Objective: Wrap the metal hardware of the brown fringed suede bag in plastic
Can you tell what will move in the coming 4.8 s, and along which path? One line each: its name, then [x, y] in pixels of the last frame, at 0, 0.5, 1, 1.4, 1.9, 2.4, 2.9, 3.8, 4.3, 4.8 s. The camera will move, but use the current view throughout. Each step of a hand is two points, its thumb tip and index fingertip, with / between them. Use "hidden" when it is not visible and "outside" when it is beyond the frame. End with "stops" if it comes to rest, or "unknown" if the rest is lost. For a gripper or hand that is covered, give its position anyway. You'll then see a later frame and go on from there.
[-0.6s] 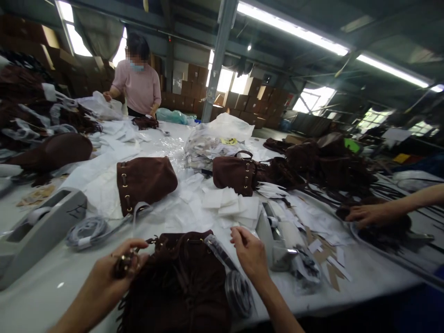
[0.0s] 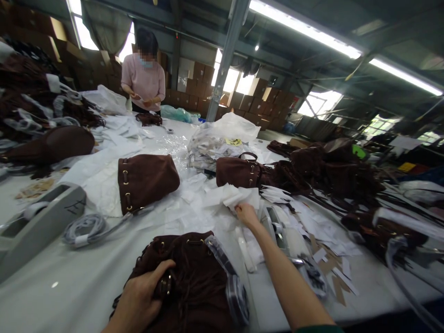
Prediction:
brown fringed suede bag: [184, 285] [183, 285] [183, 285] [175, 304] outside outside [172, 329] [172, 302] stops
translucent plastic sleeve: [231, 205] [240, 212] [254, 209] [250, 238] [179, 256] [175, 262] [168, 261] [178, 232] [176, 234] [172, 236]
left hand: [153, 289]/[173, 264] [153, 291]/[174, 263] [153, 293]/[173, 265] [154, 254]/[159, 242] [154, 255]/[148, 270] [151, 272]/[144, 286] [154, 277]/[146, 287] [139, 226]/[144, 234] [155, 247]/[146, 260] [156, 252]/[154, 229]
right hand: [236, 208]/[235, 212] [246, 214]/[246, 217] [257, 198]/[261, 205] [246, 233]/[247, 235] [175, 245]/[174, 253] [153, 263]/[156, 268] [157, 265]/[156, 270] [175, 224]/[174, 234] [174, 226]/[171, 238] [170, 229]/[165, 243]

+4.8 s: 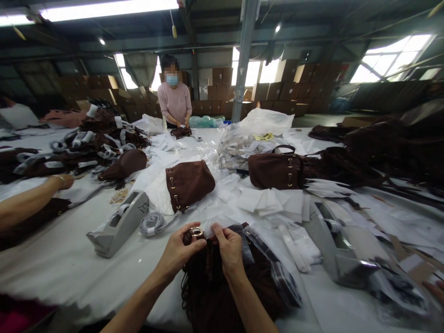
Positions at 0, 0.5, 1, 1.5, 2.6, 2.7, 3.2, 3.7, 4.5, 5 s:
brown fringed suede bag: [225, 282] [227, 282] [227, 283] [226, 282] [226, 285] [225, 289] [230, 313] [229, 315] [242, 332] [236, 322]
translucent plastic sleeve: [216, 229] [216, 231] [215, 233] [212, 233] [207, 236] [207, 237] [215, 252] [217, 257] [233, 265] [223, 262]
left hand: [206, 241]/[201, 223] [205, 239]/[201, 230] [202, 233]/[197, 237] [200, 234]/[196, 235] [200, 234]/[197, 239] [200, 236]/[197, 240] [205, 256]/[200, 253] [207, 259]/[200, 262] [213, 258]/[207, 264] [201, 251]/[196, 258]
right hand: [214, 223]/[211, 236] [213, 225]/[210, 240] [212, 227]/[209, 246] [213, 225]/[209, 238] [212, 225]/[208, 238] [210, 225]/[207, 239] [198, 259]/[201, 252] [207, 260]/[204, 257] [226, 276]/[219, 275] [217, 258]/[215, 264]

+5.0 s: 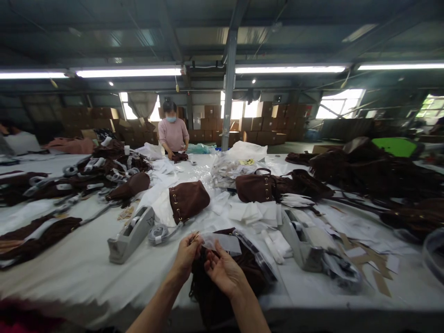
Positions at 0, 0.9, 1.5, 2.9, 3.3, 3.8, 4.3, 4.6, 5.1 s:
brown fringed suede bag: [228, 277] [225, 274] [225, 271] [220, 271] [219, 266] [216, 261] [214, 264] [217, 263] [201, 249]
translucent plastic sleeve: [218, 242] [218, 235] [211, 235] [203, 228] [202, 223] [197, 223] [195, 224] [197, 224] [191, 215]
left hand: [204, 236]/[200, 243] [210, 239]/[209, 248] [207, 243]/[208, 232] [201, 237]/[201, 227] [200, 233]/[201, 231] [196, 231]/[195, 231] [192, 233]/[194, 229] [194, 245]/[196, 223] [189, 224]/[185, 218]
right hand: [214, 240]/[212, 245] [223, 225]/[221, 232] [215, 225]/[209, 232] [208, 220]/[210, 236] [202, 221]/[205, 238] [200, 229]/[198, 227] [194, 235]/[192, 236] [197, 231]/[195, 232] [194, 228]/[193, 230]

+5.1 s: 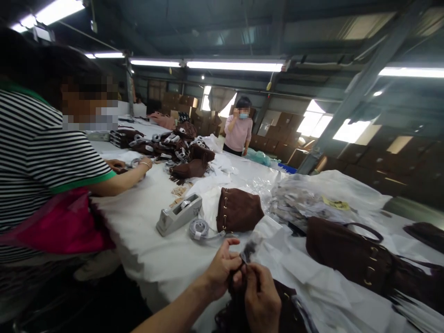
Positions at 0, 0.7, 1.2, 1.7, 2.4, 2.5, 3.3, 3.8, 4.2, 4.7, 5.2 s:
brown fringed suede bag: [253, 310] [251, 311] [253, 332] outside [261, 308] [262, 305] outside [264, 330] [269, 330] [275, 300] [276, 297]
translucent plastic sleeve: [250, 248] [237, 250] [239, 252] [239, 257] [242, 258] [241, 257] [240, 261] [243, 239] [239, 237] [284, 268] [260, 251]
left hand: [244, 259]/[239, 244] [231, 269]/[234, 272] [234, 266]/[236, 270] [234, 265]/[235, 262] [235, 261]/[238, 261] [234, 261]/[236, 261] [235, 279]/[239, 270] [235, 270]/[230, 255] [231, 269]/[228, 264] [253, 274]/[251, 280] [253, 265]/[247, 268]
right hand: [251, 270]/[247, 270] [239, 268]/[237, 270] [244, 267]/[242, 262] [241, 272]/[243, 266] [242, 274]/[240, 268] [242, 274]/[238, 270] [237, 273]/[232, 274] [242, 271]/[238, 274] [231, 279]/[224, 284] [257, 262]/[251, 266] [251, 261]/[250, 258]

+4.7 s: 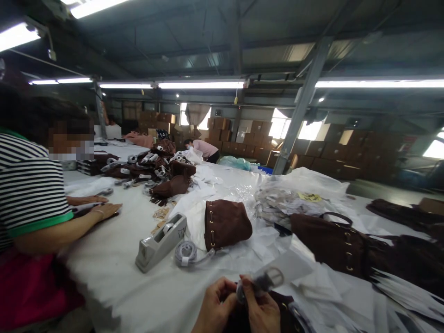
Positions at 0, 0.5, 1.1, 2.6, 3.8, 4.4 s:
brown fringed suede bag: [267, 316] [268, 312] outside [255, 301] outside outside
translucent plastic sleeve: [271, 277] [246, 264] [244, 281] [264, 261] [265, 275] [288, 275]
left hand: [241, 293]/[241, 299] [240, 282]/[237, 286] [236, 276]/[238, 289] [236, 279]/[240, 284] [235, 291]/[240, 287] [276, 279]/[270, 293]
right hand: [244, 277]/[241, 282] [239, 278]/[238, 273] [254, 276]/[248, 287] [248, 265]/[253, 258] [272, 258]/[272, 255] [288, 256]/[283, 257]

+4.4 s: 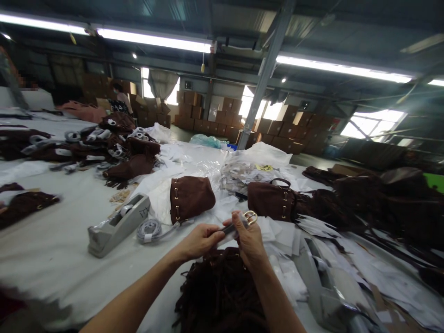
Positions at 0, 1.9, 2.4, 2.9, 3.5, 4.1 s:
brown fringed suede bag: [221, 294] [223, 300] [221, 301] [226, 301] [224, 300] [221, 302]
translucent plastic sleeve: [234, 226] [210, 235] [214, 240] [206, 239] [211, 240] [210, 250]
left hand: [225, 231]/[220, 243] [210, 228]/[211, 237] [216, 240]/[215, 236] unknown

